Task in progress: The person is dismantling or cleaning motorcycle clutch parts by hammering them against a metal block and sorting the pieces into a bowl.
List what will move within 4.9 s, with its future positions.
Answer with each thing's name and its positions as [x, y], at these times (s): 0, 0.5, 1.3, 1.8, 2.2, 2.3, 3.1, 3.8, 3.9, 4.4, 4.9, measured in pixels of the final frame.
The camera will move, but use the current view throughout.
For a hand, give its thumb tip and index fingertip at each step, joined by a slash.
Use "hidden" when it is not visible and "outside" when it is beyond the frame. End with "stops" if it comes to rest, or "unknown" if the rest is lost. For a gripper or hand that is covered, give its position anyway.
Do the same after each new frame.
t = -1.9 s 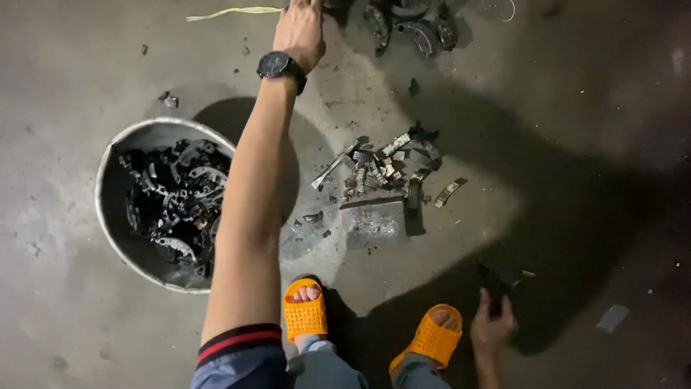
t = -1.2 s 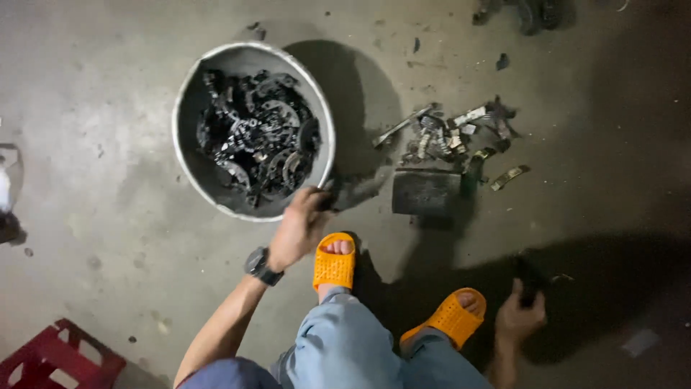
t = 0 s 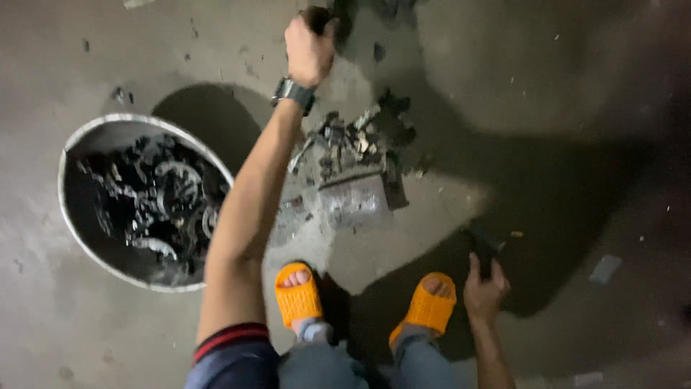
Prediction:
steel T-shaped hammer: [485, 246] [459, 240] [391, 209] [383, 222] [474, 205] [483, 201] [481, 209] [482, 211] [481, 212] [481, 207] [438, 238]
curved dark clutch shoe: [320, 21] [367, 200] [351, 198] [350, 198] [335, 229] [291, 269] hidden hidden hidden hidden hidden
curved dark clutch shoe: hidden hidden hidden hidden hidden hidden hidden outside outside [346, 212] [356, 200]
left hand: [333, 20]/[331, 16] [370, 228]/[362, 216] [363, 214]/[349, 214] [362, 216]/[349, 215] [341, 236]/[332, 236] [292, 276]/[301, 269] [204, 177]/[190, 150] outside outside [349, 216]/[343, 213] [362, 222]/[352, 210]
right hand: [477, 262]/[475, 262] [450, 257]/[469, 242] [385, 231]/[402, 224] [378, 248]/[393, 239] [460, 232]/[473, 231] [474, 228]/[479, 231] [466, 234]/[477, 235] [467, 238]/[472, 243] [466, 239]/[470, 245] [466, 231]/[473, 233] [418, 268]/[421, 268]

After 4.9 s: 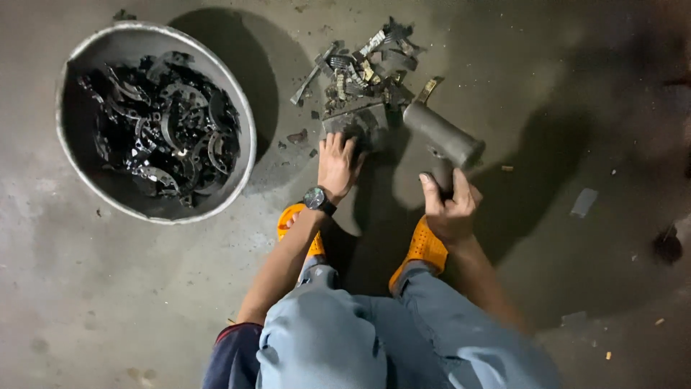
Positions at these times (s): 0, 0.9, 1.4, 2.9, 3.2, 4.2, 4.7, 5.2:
steel T-shaped hammer: [443, 146] [433, 127] [471, 132] [438, 122] [476, 148] [481, 147] [474, 142] [468, 153]
curved dark clutch shoe: [358, 132] [355, 132] [354, 129] [349, 132] [343, 161] [190, 186] hidden hidden
left hand: [364, 155]/[355, 142] [364, 153]/[354, 141] [365, 151]/[355, 141] [359, 154]/[350, 146] [330, 176]/[333, 173] [183, 207]/[184, 197] [299, 49]/[289, 34] outside
right hand: [423, 180]/[428, 175] [412, 153]/[430, 159] [424, 153]/[433, 170] [427, 157]/[436, 157] [461, 173]/[472, 173] [457, 173]/[463, 171] [456, 170]/[474, 172] [455, 172]/[463, 178]

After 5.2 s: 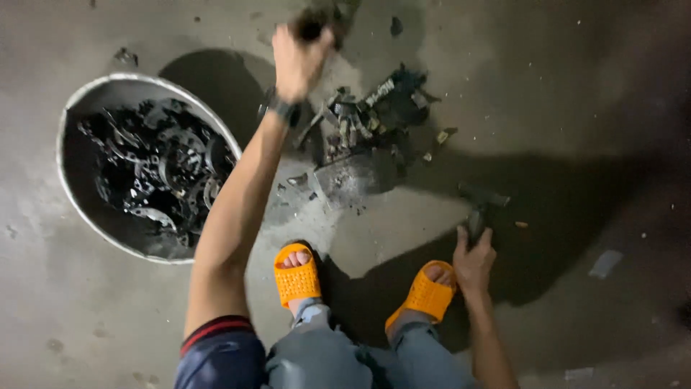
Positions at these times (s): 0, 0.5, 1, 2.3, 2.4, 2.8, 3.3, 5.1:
steel T-shaped hammer: [478, 209] [471, 205] [380, 189] [382, 180] [384, 170] [385, 172] [450, 194] [519, 202]
curved dark clutch shoe: [315, 24] [347, 181] [347, 187] [347, 189] [345, 191] [344, 192] [314, 229] hidden
left hand: [328, 28]/[326, 31] [359, 200]/[353, 188] [361, 200]/[355, 188] [356, 204]/[351, 192] [356, 205]/[350, 194] [357, 206]/[351, 195] [333, 233]/[329, 225] [282, 14]/outside
right hand: [461, 229]/[471, 233] [454, 236]/[459, 238] [384, 223]/[402, 214] [382, 210]/[404, 207] [377, 206]/[398, 188] [381, 208]/[399, 195] [443, 220]/[459, 228] [504, 230]/[522, 237]

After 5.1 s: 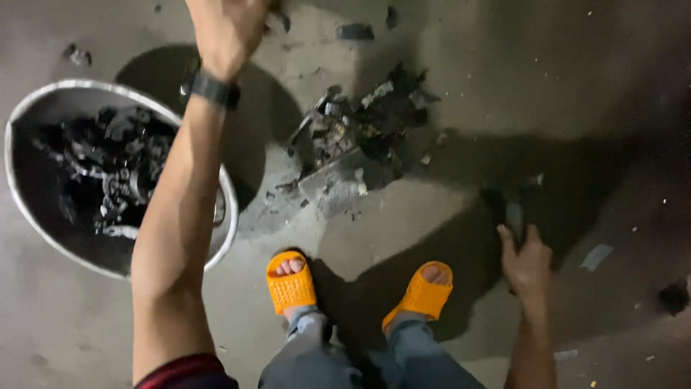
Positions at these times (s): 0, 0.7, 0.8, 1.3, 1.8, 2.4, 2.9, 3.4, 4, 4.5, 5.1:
steel T-shaped hammer: [514, 201] [426, 190] [428, 215] [445, 244] [435, 247] [388, 202] [377, 185] [424, 211] [473, 217] [478, 214] [410, 229]
curved dark clutch shoe: [272, 13] [329, 168] [329, 193] [339, 196] [336, 199] [329, 200] [327, 203] [343, 212] [343, 212] [357, 228] [348, 210]
rectangular metal block: [336, 182] [336, 182] [336, 182] [336, 182] [336, 182] [336, 182] [336, 182] [339, 183] [349, 195] stops
left hand: [255, 1]/outside [341, 179]/[348, 170] [339, 184]/[336, 174] [356, 204]/[348, 191] [354, 207]/[346, 195] [350, 207]/[341, 196] [350, 207]/[341, 196] [342, 216]/[317, 174] [343, 222]/[342, 181] [365, 211]/[360, 209] [351, 206]/[337, 201]
right hand: [500, 230]/[516, 235] [413, 234]/[422, 237] [413, 248]/[422, 258] [404, 242]/[411, 247] [399, 240]/[417, 241] [384, 234]/[404, 226] [377, 227]/[401, 208] [414, 242]/[427, 251] [463, 244]/[468, 250] [462, 244]/[467, 246] [406, 274]/[424, 260]

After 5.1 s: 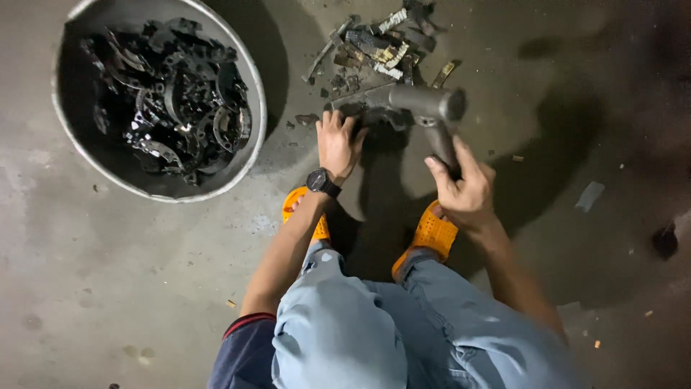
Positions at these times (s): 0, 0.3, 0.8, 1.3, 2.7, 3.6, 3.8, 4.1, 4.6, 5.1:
steel T-shaped hammer: [430, 113] [395, 110] [396, 105] [468, 128] [508, 145] [513, 132] [513, 132] [510, 133] [512, 139] [514, 137]
curved dark clutch shoe: [369, 115] [360, 114] [363, 119] [331, 154] hidden hidden hidden hidden hidden hidden
curved dark clutch shoe: hidden hidden hidden hidden outside [131, 151] [73, 134] hidden hidden hidden
left hand: [367, 131]/[354, 126] [367, 130]/[355, 128] [368, 133]/[357, 130] [340, 167]/[326, 162] outside [137, 158]/[132, 149] [75, 147]/[59, 131] [201, 75]/[181, 51] outside outside/[359, 1]
right hand: [427, 159]/[443, 144] [402, 149]/[421, 135] [403, 148]/[417, 134] [461, 158]/[472, 169] [499, 165]/[518, 173] [500, 157]/[507, 169] [499, 158]/[507, 169] [499, 158]/[506, 169] [501, 162]/[498, 172] [501, 161]/[499, 169]

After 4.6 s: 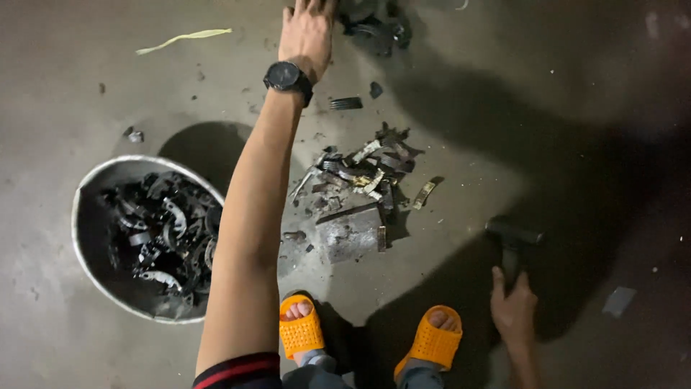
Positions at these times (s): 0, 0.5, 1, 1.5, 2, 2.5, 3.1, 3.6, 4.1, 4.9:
steel T-shaped hammer: [512, 245] [512, 245] [392, 268] [355, 253] [431, 264] [385, 270] [372, 242] [381, 237] [378, 248] [389, 290]
curved dark clutch shoe: hidden [325, 135] [292, 285] [302, 294] [352, 243] [355, 233] [353, 238] [348, 241] [350, 240] [356, 244]
left hand: [320, 42]/outside [315, 155]/[321, 156] [289, 296]/[296, 293] [297, 305]/[304, 300] [341, 241]/[344, 239] [348, 244]/[340, 233] [351, 248]/[339, 248] [348, 248]/[334, 249] [348, 251]/[336, 254] [348, 252]/[333, 255]
right hand: [498, 272]/[498, 279] [498, 272]/[499, 277] [393, 299]/[406, 301] [360, 278]/[365, 286] [416, 297]/[424, 307] [374, 305]/[393, 290] [378, 277]/[400, 262] [383, 277]/[404, 262] [381, 290]/[400, 299] [390, 321]/[405, 314]

